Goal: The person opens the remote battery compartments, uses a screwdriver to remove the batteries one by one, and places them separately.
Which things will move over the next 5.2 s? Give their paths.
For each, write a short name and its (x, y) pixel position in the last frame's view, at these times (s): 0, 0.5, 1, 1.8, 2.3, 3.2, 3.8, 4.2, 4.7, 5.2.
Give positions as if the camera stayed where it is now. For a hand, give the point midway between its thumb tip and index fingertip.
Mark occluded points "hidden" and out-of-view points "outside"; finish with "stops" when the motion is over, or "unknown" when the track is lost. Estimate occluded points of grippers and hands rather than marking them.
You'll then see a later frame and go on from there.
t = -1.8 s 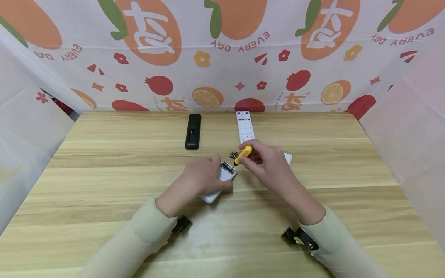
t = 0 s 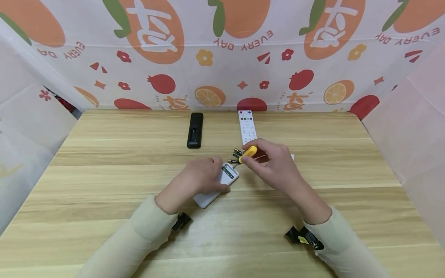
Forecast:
yellow-handled screwdriver: (245, 157) (242, 160) (243, 158) (238, 168) (236, 178) (240, 175) (241, 171) (244, 168) (246, 162) (245, 160)
green and black battery: (228, 173) (233, 174) (233, 174) (230, 170) (228, 167) (228, 167) (231, 166) (236, 167) (237, 164) (238, 163)
right hand: (230, 155) (226, 161) (229, 158) (221, 172) (219, 180) (222, 177) (224, 173) (227, 170) (231, 167) (229, 163)

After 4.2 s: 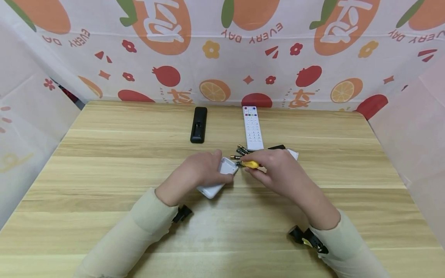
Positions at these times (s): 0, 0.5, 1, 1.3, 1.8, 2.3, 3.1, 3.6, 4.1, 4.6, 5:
yellow-handled screwdriver: (248, 164) (250, 152) (247, 147) (265, 143) hidden (362, 120) (374, 110) (361, 118) (336, 134) (331, 147) (329, 149)
short white remote: (217, 178) (214, 178) (215, 178) (218, 178) (221, 150) (228, 128) (235, 123) (234, 123) (234, 119) stops
left hand: (213, 173) (211, 174) (210, 176) (212, 175) (209, 154) (215, 129) (222, 125) (220, 126) (238, 120) (254, 119) (254, 123)
right hand: (231, 166) (235, 162) (233, 159) (240, 151) (286, 114) (291, 109) (298, 107) (300, 110) (295, 127) (294, 140) (292, 142)

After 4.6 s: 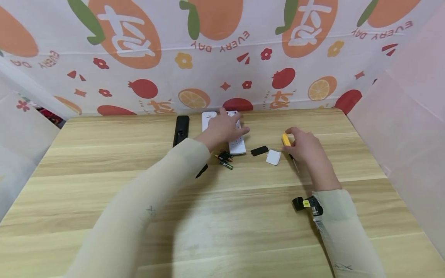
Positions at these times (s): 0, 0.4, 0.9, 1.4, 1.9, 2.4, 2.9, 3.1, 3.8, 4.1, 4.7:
yellow-handled screwdriver: (289, 150) (289, 152) (289, 154) (276, 149) stops
long white remote: (236, 134) (236, 133) (234, 131) (228, 125) (229, 130) (233, 139) (230, 151) (230, 152) (227, 157) stops
long white battery cover: hidden hidden hidden hidden (238, 155) (252, 144) (249, 150) (250, 151) (249, 155) (248, 156) (252, 157)
left hand: (234, 123) (234, 127) (229, 119) (216, 109) (207, 119) (211, 131) (223, 153) (224, 154) (225, 158) (226, 159) (226, 162)
right hand: (274, 140) (273, 143) (273, 142) (261, 132) (230, 136) (232, 144) (230, 148) (228, 147) (229, 151) (229, 151) (230, 155)

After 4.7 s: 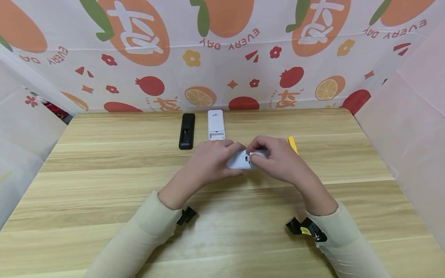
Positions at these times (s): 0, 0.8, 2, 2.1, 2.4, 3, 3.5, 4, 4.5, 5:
yellow-handled screwdriver: (295, 150) hidden (295, 153) (295, 152) (291, 146) (239, 147) (228, 155) (226, 158) (228, 158) (222, 171)
long white remote: (234, 159) (235, 166) (223, 177) (223, 177) (222, 178) stops
long white battery cover: (260, 156) (275, 148) (274, 159) stops
blue and silver battery: hidden (254, 165) (239, 177) (239, 175) (237, 176) (235, 176) (233, 174) (233, 174) (233, 174) (228, 174)
blue and silver battery: hidden (254, 168) (238, 180) (238, 179) (236, 180) (234, 179) (233, 178) stops
left hand: (233, 161) (230, 170) (216, 181) (214, 181) (213, 181) stops
right hand: (238, 154) (263, 148) (282, 146) (282, 143) (276, 134) (236, 138) (226, 149) (223, 156) (227, 157) (220, 176)

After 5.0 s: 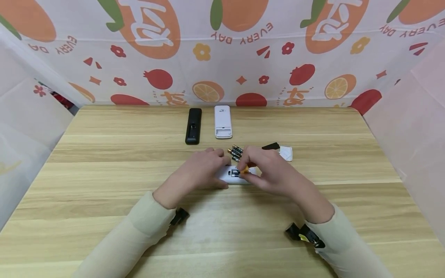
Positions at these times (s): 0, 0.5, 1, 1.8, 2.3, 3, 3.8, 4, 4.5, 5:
yellow-handled screwdriver: (245, 170) (256, 177) (255, 162) (279, 138) (289, 136) (275, 141) (257, 151) (253, 154) stops
blue and silver battery: (237, 171) (238, 169) (257, 139) (268, 141) (272, 143) (247, 146) (241, 147) stops
right hand: (229, 173) (240, 179) (247, 164) (269, 137) (280, 133) (264, 139) (246, 142) (239, 148) (235, 150) (233, 152)

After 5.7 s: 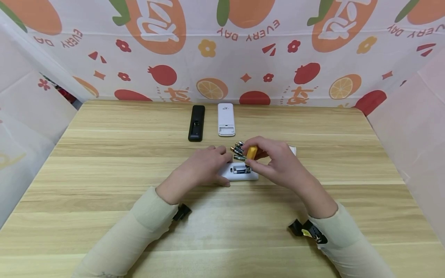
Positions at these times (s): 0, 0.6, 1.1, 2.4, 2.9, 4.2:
yellow-handled screwdriver: (250, 156) (252, 167) (252, 160) (254, 157) (273, 142) (305, 130)
long white remote: (228, 171) (229, 171) (228, 171) (228, 170) (229, 170) (261, 119)
blue and silver battery: (241, 171) (239, 168) (239, 164) (238, 159) stops
left hand: (219, 175) (218, 174) (218, 174) (217, 174) (218, 172) (253, 122)
right hand: (232, 157) (234, 173) (235, 165) (236, 161) (257, 138) (296, 112)

